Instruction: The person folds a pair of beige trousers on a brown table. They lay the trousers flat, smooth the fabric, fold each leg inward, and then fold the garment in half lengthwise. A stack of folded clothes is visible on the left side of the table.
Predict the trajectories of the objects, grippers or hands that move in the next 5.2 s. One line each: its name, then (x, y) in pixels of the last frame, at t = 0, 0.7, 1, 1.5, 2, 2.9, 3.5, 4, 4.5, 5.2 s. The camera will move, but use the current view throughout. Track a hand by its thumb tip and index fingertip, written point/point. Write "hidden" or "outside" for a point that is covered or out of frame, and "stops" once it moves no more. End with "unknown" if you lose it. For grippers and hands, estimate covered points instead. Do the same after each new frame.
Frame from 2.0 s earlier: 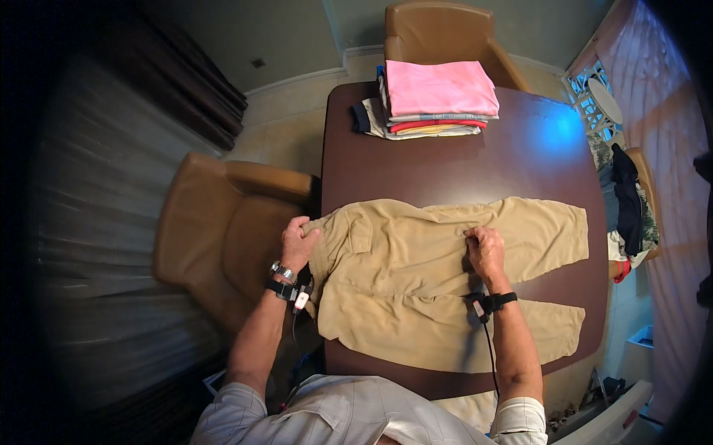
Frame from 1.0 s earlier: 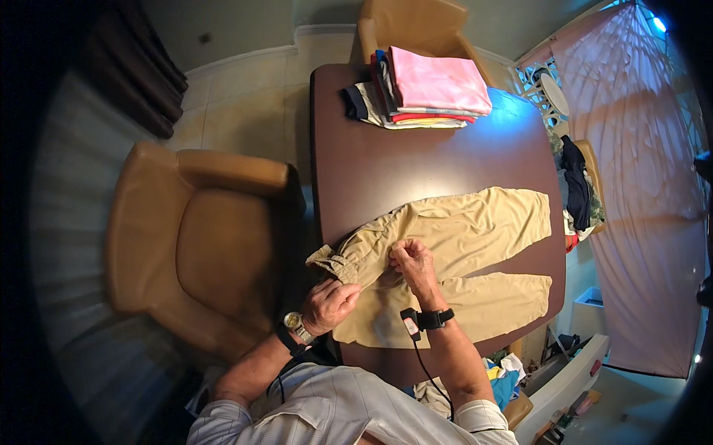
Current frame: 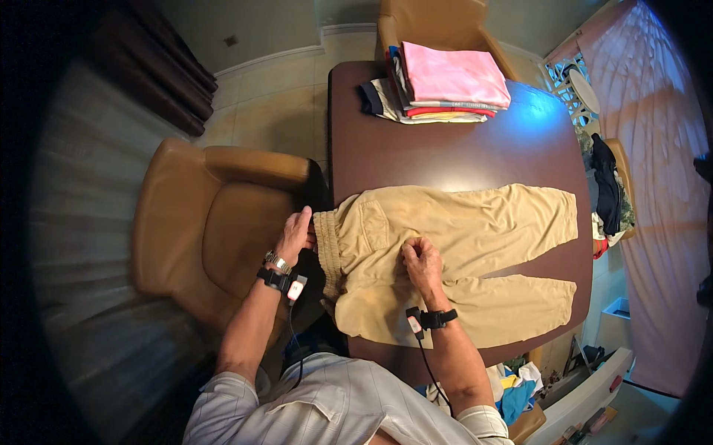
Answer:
beige trousers: (443, 260) (443, 260) (442, 263) (440, 257) (448, 255) (434, 258) (437, 255) (435, 252) (435, 248) (439, 247)
left hand: (308, 206)/(313, 218) (315, 213)/(321, 234) (323, 215)/(334, 215) (334, 219)/(348, 213) (334, 220)/(343, 213) (328, 223)/(336, 213) (333, 208)/(341, 194) (339, 186)/(329, 153) (404, 245)/(409, 209) (433, 209)/(444, 183)
right hand: (406, 245)/(406, 246) (400, 254)/(403, 249) (394, 257)/(396, 251) (394, 257)/(396, 253) (403, 241)/(407, 222) (457, 199)/(455, 193) (489, 177)/(487, 176) (482, 177)/(482, 173) (481, 173)/(481, 167) (481, 171)/(482, 166)

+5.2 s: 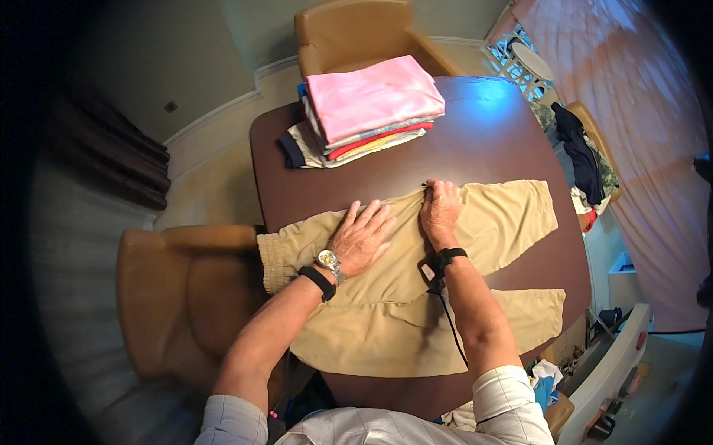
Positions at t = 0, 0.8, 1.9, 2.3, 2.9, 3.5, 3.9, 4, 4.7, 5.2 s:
beige trousers: (403, 280) (409, 275) (400, 278) (408, 272) (409, 278) (409, 266) stops
left hand: (385, 246)/(389, 217) (371, 264)/(369, 218) unknown
right hand: (431, 190)/(430, 184) (482, 192)/(503, 180) (526, 203)/(536, 190) (494, 223)/(504, 199) (520, 242)/(532, 224) (433, 367)/(440, 351) (430, 367)/(431, 358) (431, 364)/(431, 357) (440, 351)/(442, 350) (457, 327)/(458, 329)

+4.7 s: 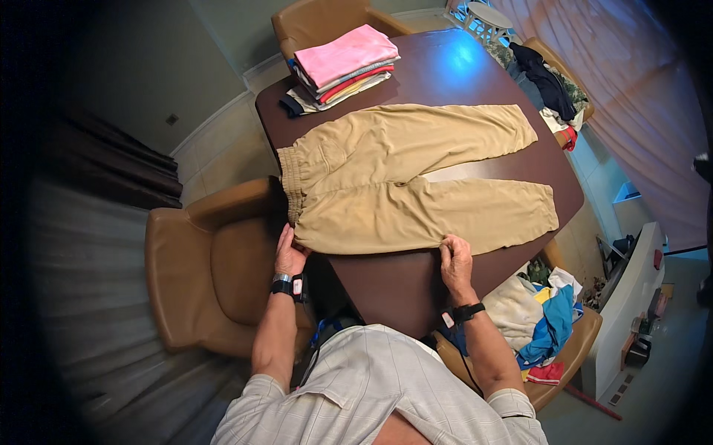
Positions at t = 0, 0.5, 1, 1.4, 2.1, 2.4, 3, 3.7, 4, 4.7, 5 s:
beige trousers: (403, 180) (400, 177) (405, 174) (405, 173) (405, 181) (401, 184) (399, 188) (402, 184) (393, 183) (414, 186) (421, 189)
left hand: (288, 229)/(291, 223) (295, 230)/(294, 224) (289, 206)/(287, 203) (287, 196)/(283, 194) (276, 212)/(278, 210) (282, 219)/(275, 212) (283, 216)/(278, 204) (277, 208)/(272, 204) (267, 205)/(268, 206) (288, 232)/(289, 233) (296, 243)/(297, 249)
right hand: (442, 246)/(443, 244) (452, 222)/(454, 225) (454, 216)/(456, 222) (454, 207)/(457, 213) (467, 246)/(470, 245) (483, 249)/(494, 235) (501, 249)/(512, 233) (545, 239)/(550, 244) (547, 234)/(545, 237) (566, 226)/(569, 226) (559, 204)/(566, 204)

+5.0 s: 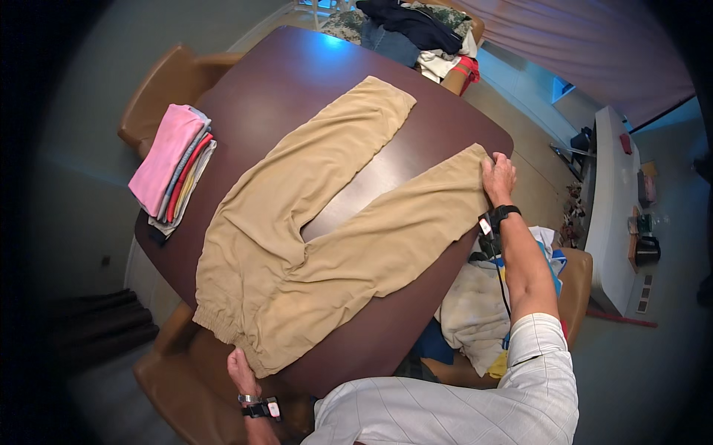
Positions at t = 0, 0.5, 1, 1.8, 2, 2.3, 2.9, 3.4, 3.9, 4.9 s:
left hand: (237, 349)/(242, 351) (247, 351)/(244, 355) (264, 324)/(244, 310) (341, 272)/(323, 240) (339, 272)/(322, 241) (333, 273)/(315, 241) (377, 301)/(372, 270) (366, 302)/(357, 271) (364, 339)/(355, 319) (311, 312)/(308, 313)
right hand: (485, 161)/(494, 156) (471, 139)/(474, 137) (414, 125)/(420, 107) (376, 131)/(378, 106) (363, 233)/(350, 205) (390, 210)/(384, 184) (408, 252)/(401, 224) (467, 153)/(473, 135) (451, 242)/(454, 229) (381, 309)/(382, 300)

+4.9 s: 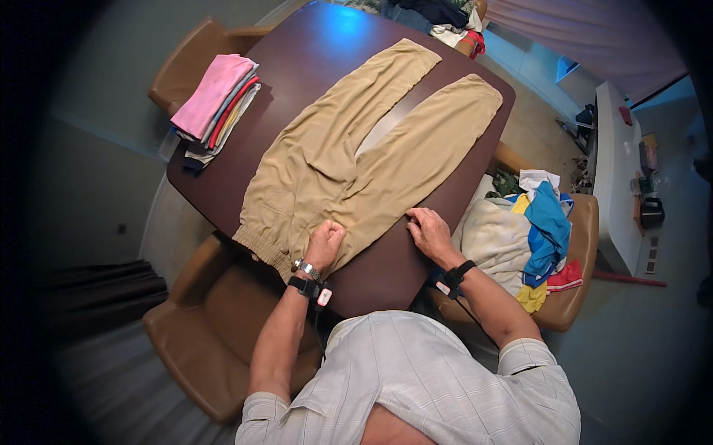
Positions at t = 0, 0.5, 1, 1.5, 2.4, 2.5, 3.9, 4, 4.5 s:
left hand: (343, 231)/(340, 232) (332, 223)/(330, 222) (327, 222)/(325, 219) (327, 224)/(325, 221) (326, 226)/(324, 224) (326, 226)/(324, 224) (383, 244)/(380, 239) (375, 267)/(372, 263) (309, 292)/(297, 290)
right hand: (410, 224)/(411, 214) (407, 221)/(408, 209) (409, 187)/(410, 182) (417, 187)/(419, 181) (396, 157)/(400, 156) (397, 157)/(400, 156) (449, 178)/(450, 185) (431, 198)/(433, 205) (400, 221)/(404, 224)

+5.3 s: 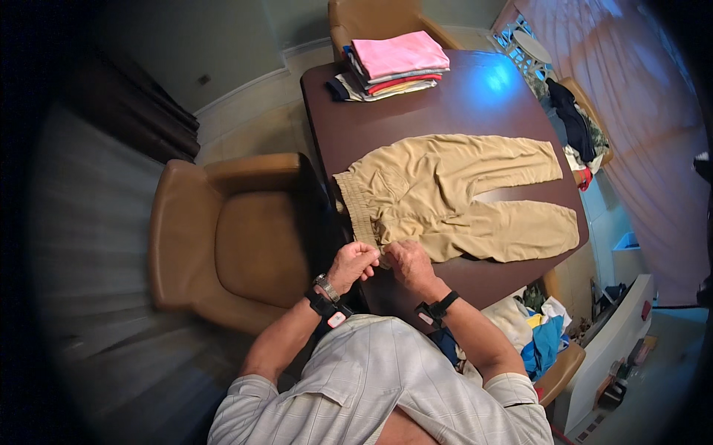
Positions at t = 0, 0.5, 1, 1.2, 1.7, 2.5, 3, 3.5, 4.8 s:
beige trousers: (451, 200) (451, 198) (452, 184) (454, 190) (451, 199) stops
left hand: (375, 252)/(373, 255) (341, 233)/(340, 231) (363, 211)/(363, 211) (358, 221)/(356, 225) (381, 260)/(382, 241) (385, 284)/(373, 259) (373, 276)/(372, 272) (357, 260)/(350, 270) (340, 241)/(342, 244)
right hand: (386, 262)/(387, 254) (408, 234)/(405, 230) (427, 206)/(424, 203) (429, 212)/(425, 212) (415, 232)/(412, 234) (379, 214)/(368, 199) (371, 196)/(353, 181) (370, 194)/(354, 177) (462, 211)/(467, 194)

